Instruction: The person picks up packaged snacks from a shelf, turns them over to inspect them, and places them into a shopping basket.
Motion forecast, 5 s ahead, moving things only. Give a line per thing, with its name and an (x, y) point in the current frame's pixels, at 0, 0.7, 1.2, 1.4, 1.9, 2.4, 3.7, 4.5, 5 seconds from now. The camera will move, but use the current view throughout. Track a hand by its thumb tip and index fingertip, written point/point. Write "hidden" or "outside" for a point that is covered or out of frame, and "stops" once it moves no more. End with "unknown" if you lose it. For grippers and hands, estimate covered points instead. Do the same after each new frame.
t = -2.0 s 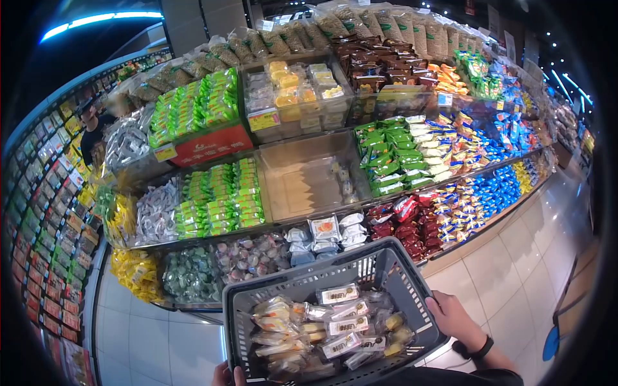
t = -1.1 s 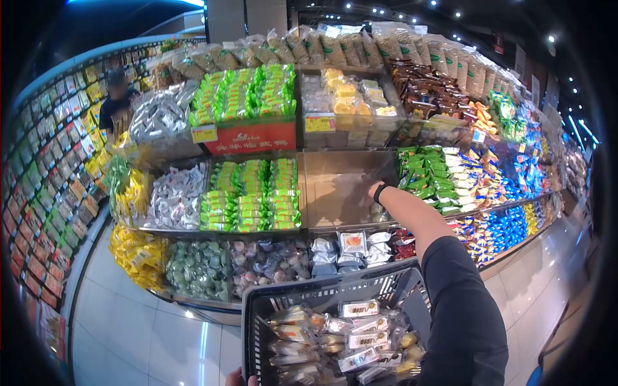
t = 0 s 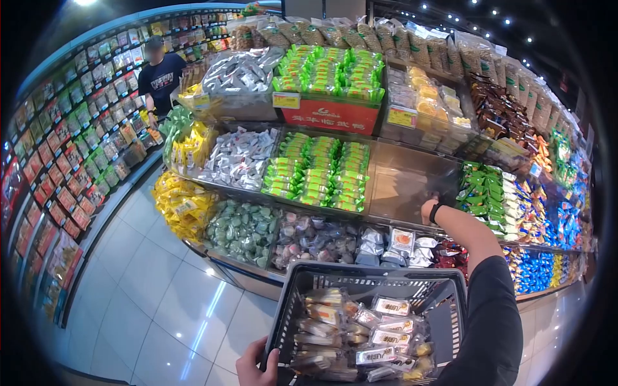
gray plastic shopping basket: (367, 330) (365, 331) (378, 333) (379, 337) (382, 336) (379, 333) (377, 336) (372, 328) (374, 336)
bunch of small wrapped yellow cakes: hidden hidden (453, 226) (433, 315) (423, 321) stops
left hand: (275, 351)/(269, 340) (277, 353)/(271, 342) (280, 352)/(274, 347) (281, 352)/(277, 347) (281, 353)/(277, 351) (277, 353)/(273, 345) (270, 353)/(269, 341) stops
right hand: (429, 222)/(428, 218) (424, 212)/(419, 199) (460, 251)/(456, 228) (451, 323)/(442, 309) (449, 331)/(436, 314) (453, 317)/(442, 312) (414, 231)/(414, 223) (389, 214)/(387, 215) (399, 254)/(401, 257)

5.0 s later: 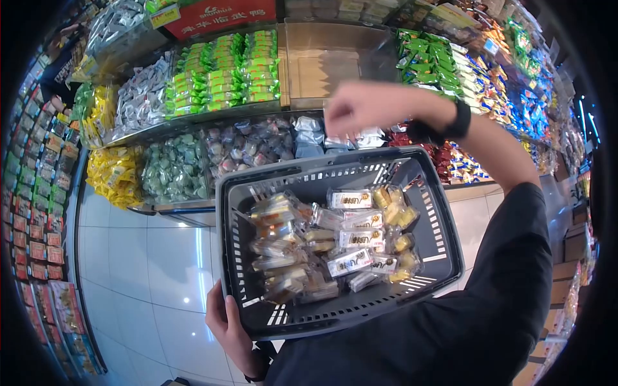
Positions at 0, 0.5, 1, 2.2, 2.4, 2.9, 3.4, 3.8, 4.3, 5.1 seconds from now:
clear-wrapped cake bar with yellow-orange label: hidden hidden hidden hidden hidden hidden hidden hidden (318, 66) (389, 146)
white-label snack bar with black lettering: (351, 200) (346, 202) (357, 174) (359, 70) (348, 91) hidden hidden hidden hidden hidden
left hand: (229, 296)/(223, 280) (230, 298)/(223, 282) (227, 298)/(223, 282) (228, 294)/(222, 280) (227, 294)/(218, 280) (230, 293)/(217, 278) (231, 293)/(217, 278) (228, 291)/(216, 276) (212, 301)/(192, 275) (383, 131)/(362, 90)
right hand: (334, 134)/(338, 137) (361, 206)/(361, 195) (376, 177)/(358, 156) (357, 71)/(355, 64) (349, 93)/(344, 88) (344, 102)/(339, 95) (345, 102)/(342, 103) (329, 97)/(330, 100) (334, 76)/(330, 77) (399, 175)/(370, 133)

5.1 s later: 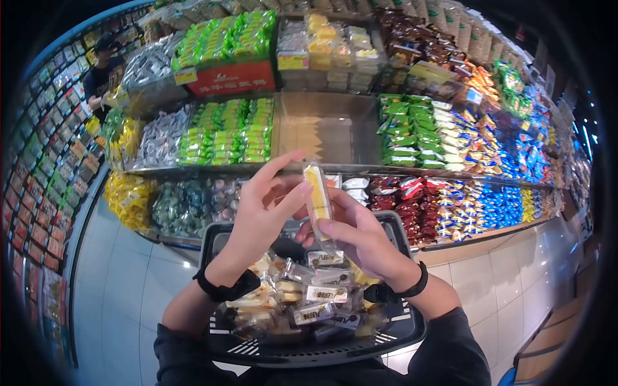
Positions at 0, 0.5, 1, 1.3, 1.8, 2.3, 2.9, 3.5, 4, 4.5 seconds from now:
clear-wrapped cake bar with yellow-orange label: (318, 201) (304, 212) (313, 205) (309, 208) (316, 206) (314, 211) (314, 215) (314, 216) (314, 211) (315, 209)
left hand: (307, 188)/(302, 157) (298, 198)/(298, 172) (300, 203)/(295, 175) (299, 203)/(302, 197) (300, 218)/(297, 201) (305, 225)/(304, 185) (303, 231)/(306, 189) (304, 234)/(306, 193) (301, 221)/(306, 195) (296, 215)/(307, 197)
right hand: (321, 224)/(307, 192) (309, 234)/(301, 205) (307, 233)/(319, 195) (307, 231)/(322, 196) (337, 199)/(354, 180) (339, 198)/(355, 180) (341, 200)/(357, 181) (341, 201)/(358, 182) (338, 202)/(354, 179) (339, 210)/(343, 186)

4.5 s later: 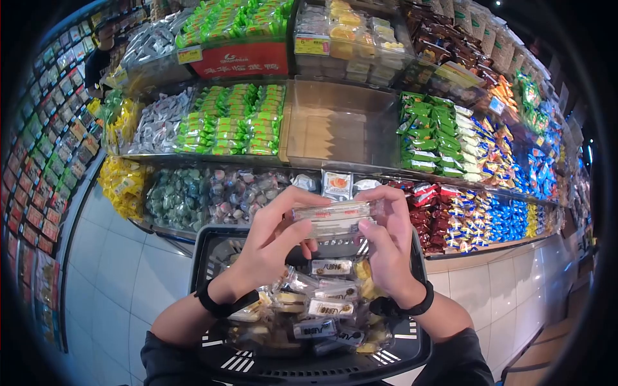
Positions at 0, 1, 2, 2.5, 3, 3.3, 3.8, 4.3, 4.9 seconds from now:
clear-wrapped cake bar with yellow-orange label: (334, 219) (328, 218) (327, 225) (328, 220) (325, 217) (333, 204) (333, 200) (325, 204) (319, 209)
left hand: (311, 225)/(326, 204) (292, 226)/(315, 202) (312, 227)/(320, 208) (314, 226)/(320, 209) (307, 217)/(317, 201) (309, 205)/(311, 185) (309, 207)/(308, 195) (302, 211)/(293, 206) (295, 215)/(284, 210)
right hand: (362, 222)/(369, 193) (375, 223)/(370, 192) (366, 225)/(369, 200) (353, 231)/(359, 206) (347, 222)/(354, 201) (356, 211)/(364, 195) (354, 213)/(362, 200) (348, 212)/(364, 208) (342, 218)/(360, 214)

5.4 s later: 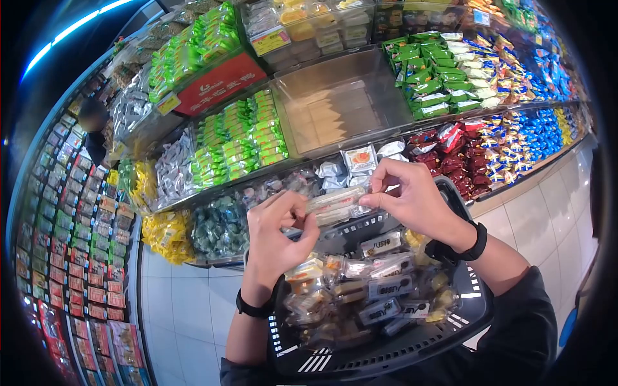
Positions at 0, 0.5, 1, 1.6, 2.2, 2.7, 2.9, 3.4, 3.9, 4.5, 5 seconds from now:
clear-wrapped cake bar with yellow-orange label: (337, 206) (337, 209) (338, 206) (348, 200) (336, 203) (335, 200) (331, 205) (331, 205) (330, 209) (333, 211) (338, 202)
left hand: (308, 216)/(299, 218) (308, 218)/(300, 216) (308, 218)/(301, 218) (317, 213)/(312, 211) (289, 212)/(286, 210) (291, 209)/(288, 209) (287, 211)/(286, 211) (291, 210)/(289, 209) (292, 209)/(289, 209) (293, 209)/(291, 208) (167, 208)/(173, 214)
right hand: (362, 201)/(381, 194) (369, 195)/(383, 189) (369, 194)/(385, 186) (371, 182)/(386, 180) (373, 203)/(384, 194) (377, 195)/(384, 190) (371, 201)/(382, 196) (368, 201)/(376, 192) (369, 201)/(372, 189) (369, 204)/(373, 198) (374, 193)/(378, 190)

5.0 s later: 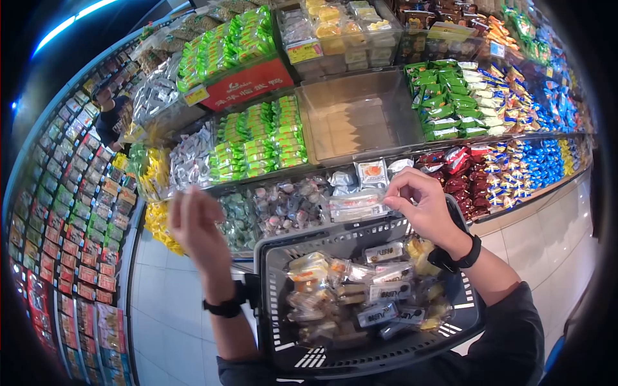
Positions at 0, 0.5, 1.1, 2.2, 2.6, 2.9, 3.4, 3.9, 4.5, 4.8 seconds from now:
clear-wrapped cake bar with yellow-orange label: (356, 206) (362, 199) (371, 189) (361, 197) (358, 201) (356, 201) (360, 213) (361, 209) (361, 201) (353, 202)
left hand: (199, 192)/(203, 199) (183, 261)/(180, 260) (348, 189)/(330, 156) (337, 203)/(328, 196) (333, 207)/(329, 203) (328, 207)/(324, 203) (346, 217)/(344, 207) (340, 221)/(334, 216) (334, 209)/(314, 195) (325, 196)/(311, 181)

